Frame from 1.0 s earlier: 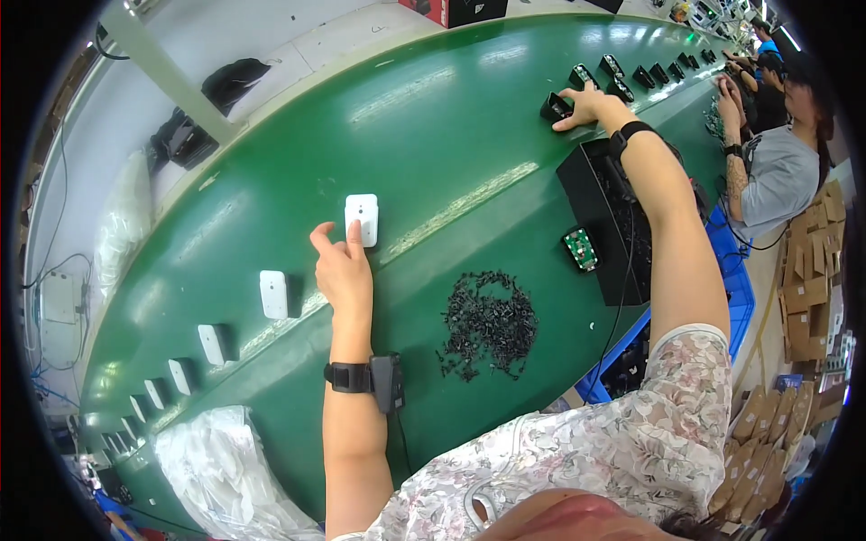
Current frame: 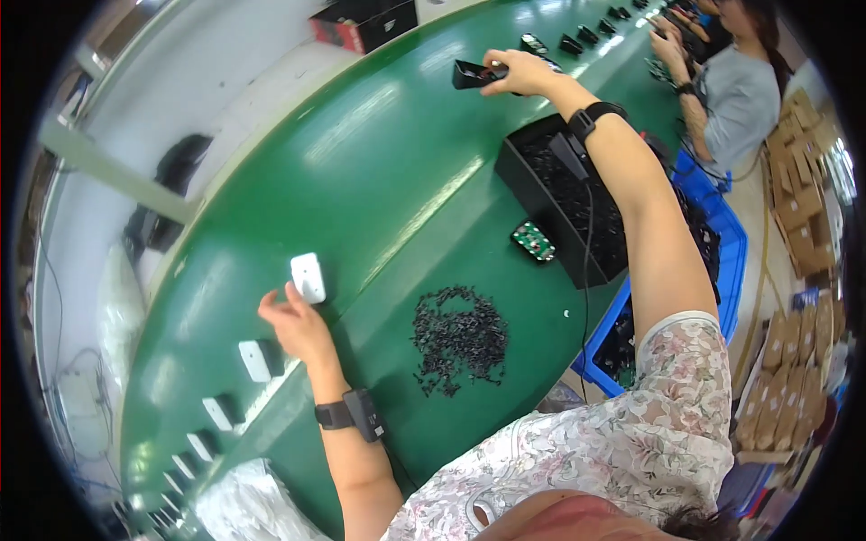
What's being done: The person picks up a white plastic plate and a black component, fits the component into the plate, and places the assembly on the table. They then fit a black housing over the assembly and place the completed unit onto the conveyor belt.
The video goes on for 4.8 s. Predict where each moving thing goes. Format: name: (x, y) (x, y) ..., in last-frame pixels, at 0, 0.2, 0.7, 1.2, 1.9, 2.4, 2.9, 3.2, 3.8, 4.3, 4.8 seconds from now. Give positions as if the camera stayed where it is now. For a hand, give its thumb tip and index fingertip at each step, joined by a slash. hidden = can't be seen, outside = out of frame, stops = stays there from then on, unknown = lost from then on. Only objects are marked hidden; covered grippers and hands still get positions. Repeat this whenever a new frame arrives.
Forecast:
black plastic housing: (475, 74) (538, 46) (714, 192) (688, 262) hidden hidden hidden hidden hidden hidden hidden
white plastic plate: hidden hidden hidden hidden hidden hidden (268, 531) (265, 526) (340, 374) (357, 377) (356, 373)
left hand: (285, 285)/(270, 297) (269, 293)/(252, 302) (255, 297)/(236, 299) (298, 350)/(280, 342) (353, 388)/(346, 381) (316, 499)/(306, 496) (276, 530)/(258, 531) (266, 518)/(260, 516) (358, 389)/(353, 380) (371, 391)/(367, 386) (367, 389)/(346, 377)
right hand: (486, 94)/(488, 67) (548, 68)/(557, 44) (706, 203)/(718, 203) (673, 272)/(686, 259) (579, 201)/(580, 190) (608, 168)/(613, 162) (586, 149)/(579, 138) (464, 273)/(460, 266) (368, 373)/(370, 369) (377, 380)/(376, 377) (375, 375)/(379, 367)

